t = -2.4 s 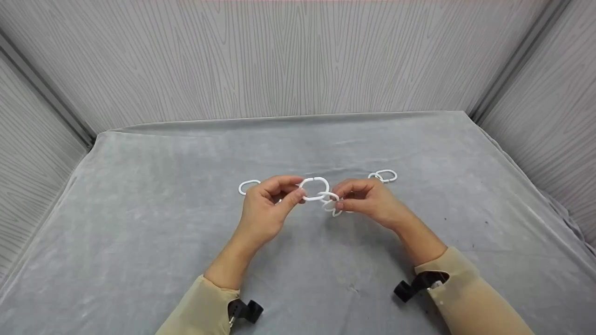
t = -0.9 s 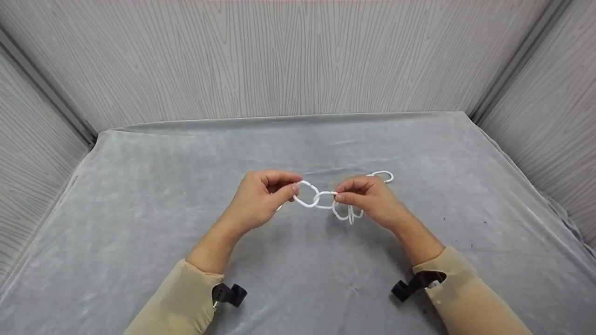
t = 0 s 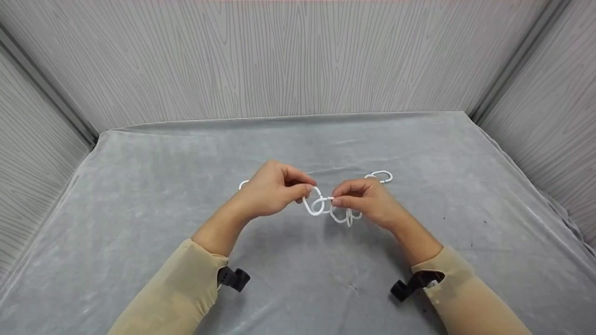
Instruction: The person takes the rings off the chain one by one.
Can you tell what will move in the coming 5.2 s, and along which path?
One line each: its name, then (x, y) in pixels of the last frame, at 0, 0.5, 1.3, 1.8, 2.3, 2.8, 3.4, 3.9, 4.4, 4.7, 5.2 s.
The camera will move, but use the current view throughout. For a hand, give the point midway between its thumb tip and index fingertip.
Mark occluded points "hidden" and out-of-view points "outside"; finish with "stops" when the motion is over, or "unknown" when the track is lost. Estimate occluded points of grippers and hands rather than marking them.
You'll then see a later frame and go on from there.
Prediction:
white oval plastic ring: (314, 200) (317, 203) (319, 205) (322, 210) (317, 205) (288, 187) (242, 170) (220, 173) (217, 179) (219, 182) (221, 183)
left hand: (309, 184) (314, 186) (317, 189) (321, 192) (315, 188) (283, 170) (233, 155) (210, 161) (207, 169) (208, 171) (211, 172)

